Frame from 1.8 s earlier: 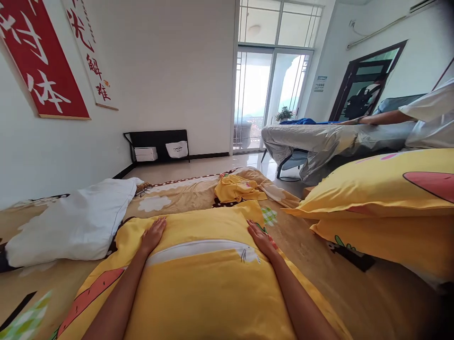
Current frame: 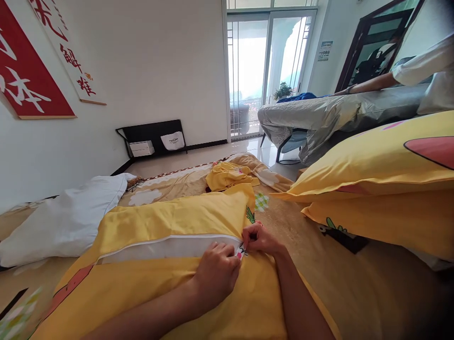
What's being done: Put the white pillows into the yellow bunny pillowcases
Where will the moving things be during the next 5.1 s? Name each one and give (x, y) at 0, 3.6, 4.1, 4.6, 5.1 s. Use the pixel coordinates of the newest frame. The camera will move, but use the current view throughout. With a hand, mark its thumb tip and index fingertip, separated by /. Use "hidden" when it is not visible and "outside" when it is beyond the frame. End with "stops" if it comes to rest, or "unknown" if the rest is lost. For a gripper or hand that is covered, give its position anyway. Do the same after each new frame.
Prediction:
pillow in yellow bunny pillowcase: (177, 269) (183, 273) (184, 274) (183, 278) (181, 278)
right hand: (242, 250)/(246, 249) (236, 249)/(237, 243) (235, 246)/(241, 243) stops

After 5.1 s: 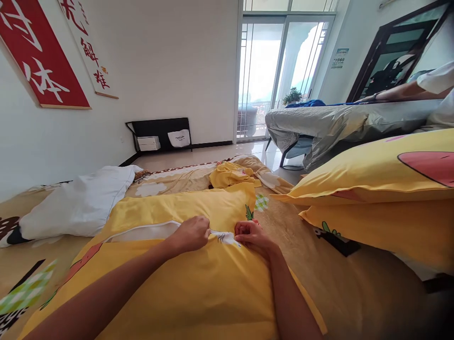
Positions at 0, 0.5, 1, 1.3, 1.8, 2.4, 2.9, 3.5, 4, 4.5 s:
pillow in yellow bunny pillowcase: (183, 263) (174, 262) (171, 263) (170, 263) (170, 263) (171, 263) (169, 258) (172, 259) (167, 261) (168, 260)
left hand: (209, 229)/(208, 233) (210, 222)/(210, 224) (212, 227)/(212, 226) (214, 230)/(214, 226) (202, 229)/(204, 226) (158, 227)/(156, 234) (155, 225)/(154, 231) (155, 230)/(155, 234) (130, 231)/(126, 236) (99, 241)/(98, 247)
right hand: (233, 237)/(238, 238) (215, 230)/(214, 235) (216, 237)/(213, 238) (218, 238)/(212, 238) (218, 239)/(212, 240) (215, 239)/(208, 238) (171, 235)/(170, 229) (168, 239)/(161, 246) (169, 240)/(167, 246) (166, 238)/(162, 246)

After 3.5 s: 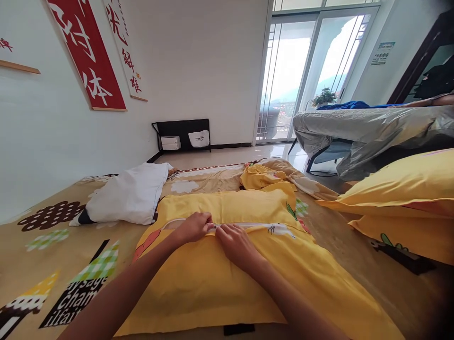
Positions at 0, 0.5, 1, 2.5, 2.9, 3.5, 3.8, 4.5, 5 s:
pillow in yellow bunny pillowcase: (231, 253) (227, 254) (225, 253) (228, 250) (223, 256) (221, 255) (222, 253) (222, 247) (217, 247)
left hand: (212, 224)/(210, 228) (190, 222)/(186, 227) (159, 229)/(157, 235) (151, 211)/(149, 219) (141, 222)/(140, 225) (215, 208)/(211, 204) (188, 206)/(185, 205) unknown

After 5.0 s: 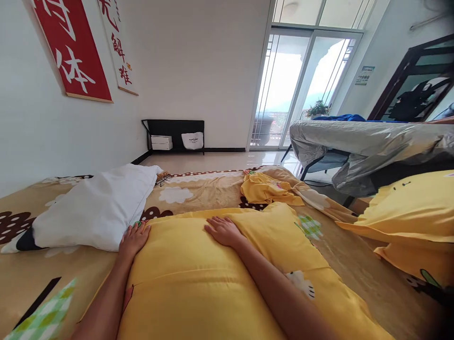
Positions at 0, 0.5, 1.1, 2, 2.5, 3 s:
pillow in yellow bunny pillowcase: (216, 279) (215, 279) (225, 290) (220, 301) (224, 292) (237, 328)
left hand: (148, 227)/(143, 223) (147, 228)/(142, 223) (234, 271)/(235, 241) unknown
right hand: (206, 225)/(207, 221) (252, 219)/(251, 216) (248, 245)/(246, 224) outside/(361, 306) outside/(389, 332) (318, 318)/(307, 272)

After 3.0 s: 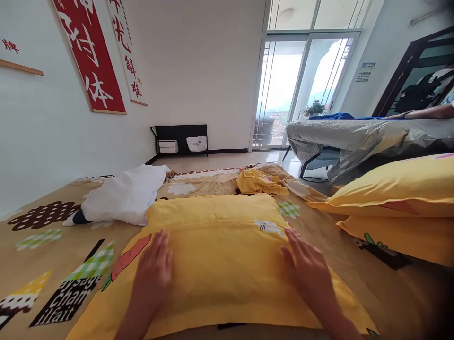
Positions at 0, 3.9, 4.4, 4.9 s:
pillow in yellow bunny pillowcase: (219, 257) (225, 260) (225, 264) (226, 265)
left hand: (167, 256)/(168, 236) (89, 278)/(95, 287) unknown
right hand: (266, 249)/(266, 226) (361, 262)/(351, 275) (362, 302)/(365, 309) (280, 209)/(278, 206)

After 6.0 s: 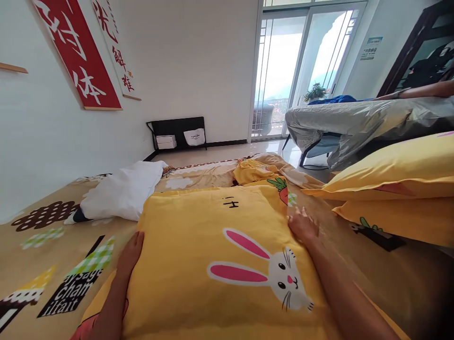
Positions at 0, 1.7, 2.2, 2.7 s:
pillow in yellow bunny pillowcase: (216, 260) (221, 242) (216, 232) (206, 206)
right hand: (289, 212)/(292, 206) (273, 192)/(277, 196) unknown

